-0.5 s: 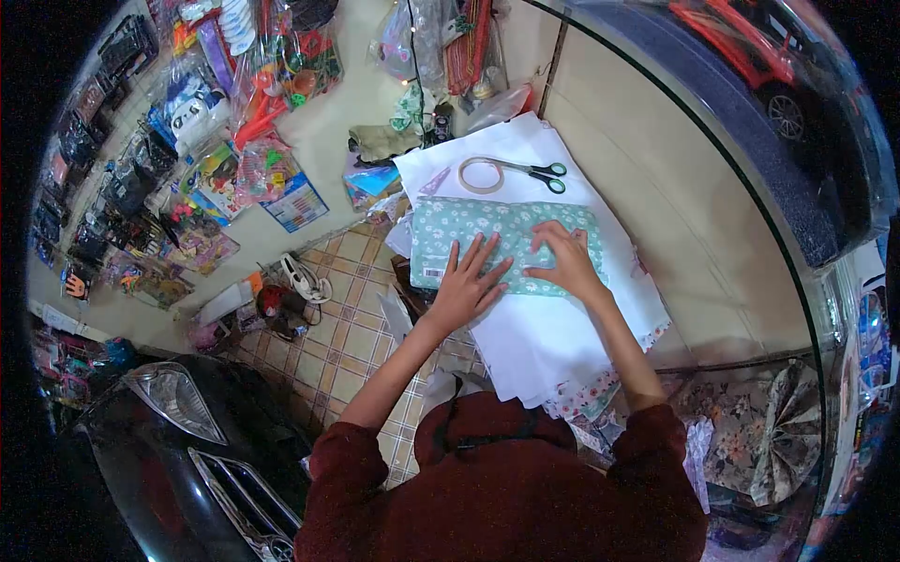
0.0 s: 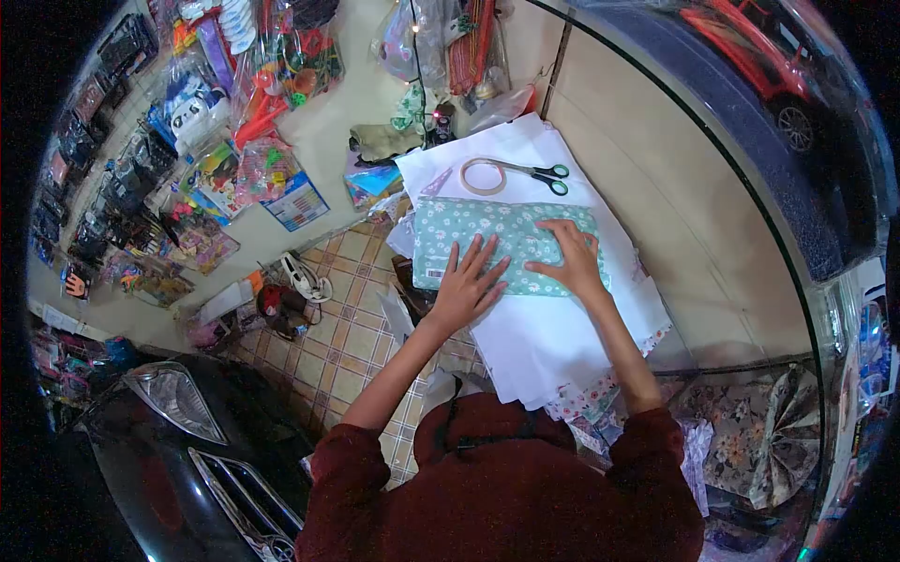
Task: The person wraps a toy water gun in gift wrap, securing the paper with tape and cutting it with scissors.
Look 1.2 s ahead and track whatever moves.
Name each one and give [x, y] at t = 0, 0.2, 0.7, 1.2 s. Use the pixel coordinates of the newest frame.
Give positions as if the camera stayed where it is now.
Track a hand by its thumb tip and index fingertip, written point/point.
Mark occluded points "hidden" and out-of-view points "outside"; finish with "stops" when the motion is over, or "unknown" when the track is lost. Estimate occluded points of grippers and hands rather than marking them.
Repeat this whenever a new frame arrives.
green floral wrapped package: [508, 246] [506, 247] [506, 263] [502, 277]
left hand: [501, 286]/[509, 259] [483, 277]/[489, 256] [441, 267]/[425, 238] [471, 306]/[437, 284]
right hand: [528, 269]/[542, 226] [536, 268]/[542, 227] [553, 288]/[561, 267] [533, 248]/[549, 233]

